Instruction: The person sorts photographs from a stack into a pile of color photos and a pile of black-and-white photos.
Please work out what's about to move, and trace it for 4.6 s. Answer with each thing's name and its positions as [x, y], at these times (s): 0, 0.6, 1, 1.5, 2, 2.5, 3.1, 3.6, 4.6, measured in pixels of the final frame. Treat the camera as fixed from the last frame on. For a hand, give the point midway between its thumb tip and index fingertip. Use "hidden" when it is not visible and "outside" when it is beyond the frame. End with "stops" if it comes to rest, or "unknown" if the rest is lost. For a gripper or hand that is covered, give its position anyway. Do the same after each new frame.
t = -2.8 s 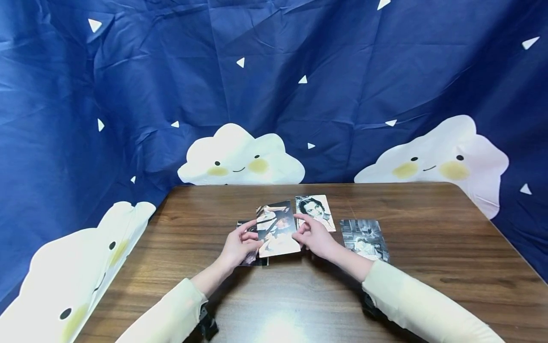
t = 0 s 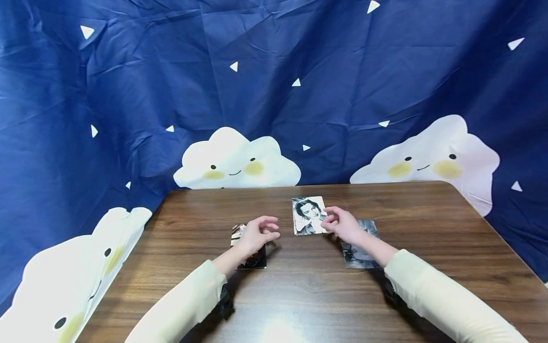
black-and-white close-up portrait photo: [310, 215] [310, 215] [312, 215] [312, 213] [312, 211] [311, 212] [310, 210] [312, 209] [340, 222]
left hand: [284, 227] [306, 223] [305, 225] [305, 226] [305, 226] [305, 226] [304, 223] [304, 216] [329, 226]
right hand: [329, 217] [340, 215] [337, 214] [334, 212] [332, 216] [332, 217] [332, 212] [333, 211] [360, 221]

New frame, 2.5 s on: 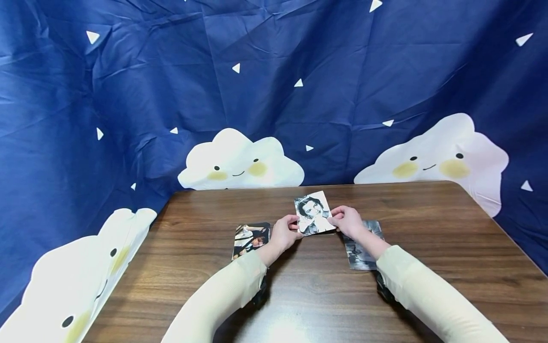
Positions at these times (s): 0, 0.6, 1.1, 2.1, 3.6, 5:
black-and-white close-up portrait photo: [314, 212] [313, 211] [315, 210] [343, 223] [367, 246] [365, 248]
left hand: [308, 227] [307, 224] [308, 217] [332, 227] [354, 251] [306, 222]
right hand: [336, 217] [335, 212] [336, 212] [363, 222] [387, 245] [351, 216]

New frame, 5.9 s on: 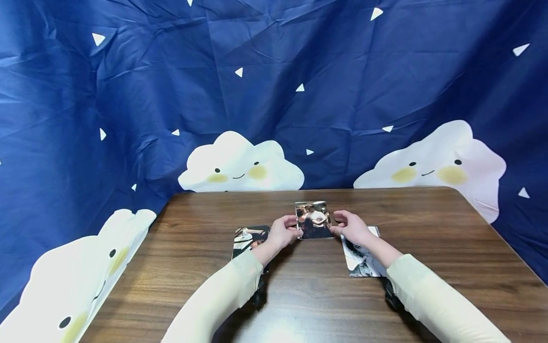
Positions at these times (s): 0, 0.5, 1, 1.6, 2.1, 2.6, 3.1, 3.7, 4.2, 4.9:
color photo of a dancing couple: [314, 219] [314, 219] [314, 218] [315, 217] [312, 216] [300, 216] [275, 230] [252, 245] stops
left hand: [307, 226] [307, 227] [308, 227] [307, 226] [304, 224] [291, 222] [264, 235] [242, 248] [241, 252] [244, 246]
right hand: [338, 221] [334, 221] [334, 219] [333, 218] [332, 216] [321, 217] [296, 229] [274, 243] [273, 248] [289, 243]

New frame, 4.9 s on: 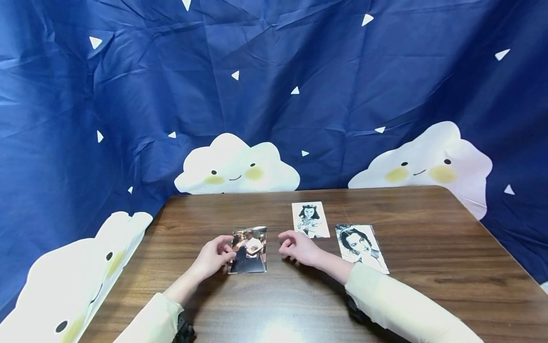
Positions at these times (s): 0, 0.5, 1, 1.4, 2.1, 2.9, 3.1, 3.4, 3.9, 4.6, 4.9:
black-and-white photo of a woman with hair bows: [310, 219] [310, 219] [310, 219] [311, 220] [311, 219] [311, 219] [311, 218] [309, 218] [313, 218] [334, 219] [352, 233]
left hand: [241, 246] [280, 230] [303, 225] [307, 227] [307, 228] [308, 229] [307, 228] [307, 227] [309, 225] [322, 224] [338, 235]
right hand: [286, 243] [329, 225] [334, 221] [332, 221] [331, 220] [332, 220] [332, 220] [330, 221] [334, 218] [358, 221] [375, 234]

